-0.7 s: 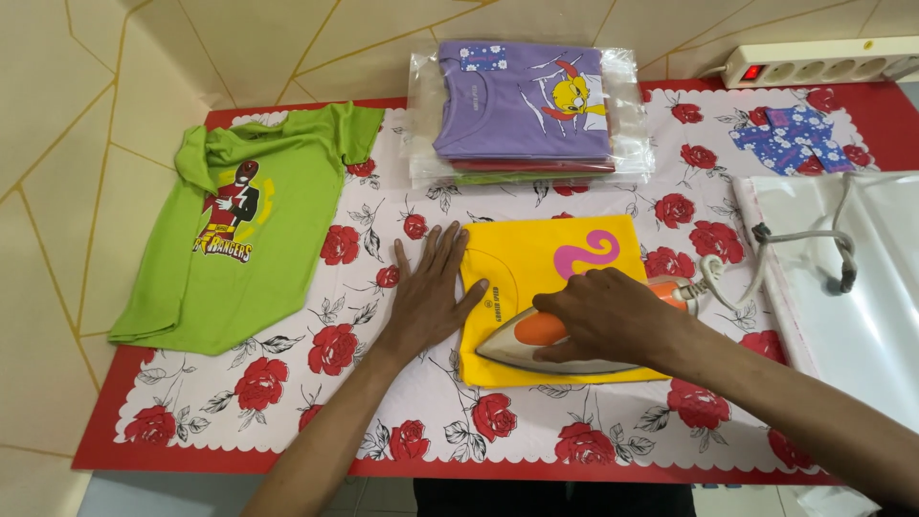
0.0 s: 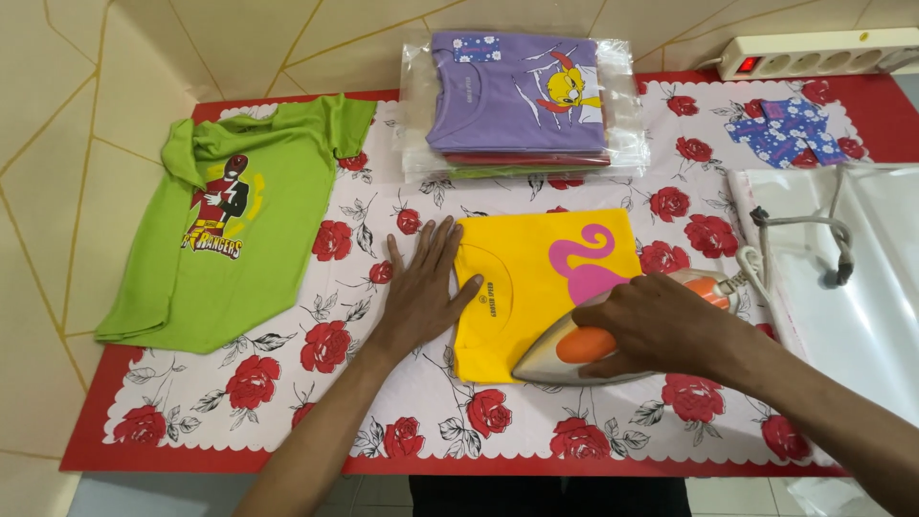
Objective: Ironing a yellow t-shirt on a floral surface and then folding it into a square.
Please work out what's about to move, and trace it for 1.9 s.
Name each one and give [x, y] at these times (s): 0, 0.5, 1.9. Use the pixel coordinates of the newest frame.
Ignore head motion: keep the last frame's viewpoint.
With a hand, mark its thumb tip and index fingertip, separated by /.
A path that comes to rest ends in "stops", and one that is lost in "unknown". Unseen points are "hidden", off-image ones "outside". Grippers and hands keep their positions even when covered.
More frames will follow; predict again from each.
white and orange clothes iron: [626, 333] [608, 335] [567, 340]
right hand: [583, 371]/[582, 332] [557, 359]/[565, 316] [524, 384]/[522, 338]

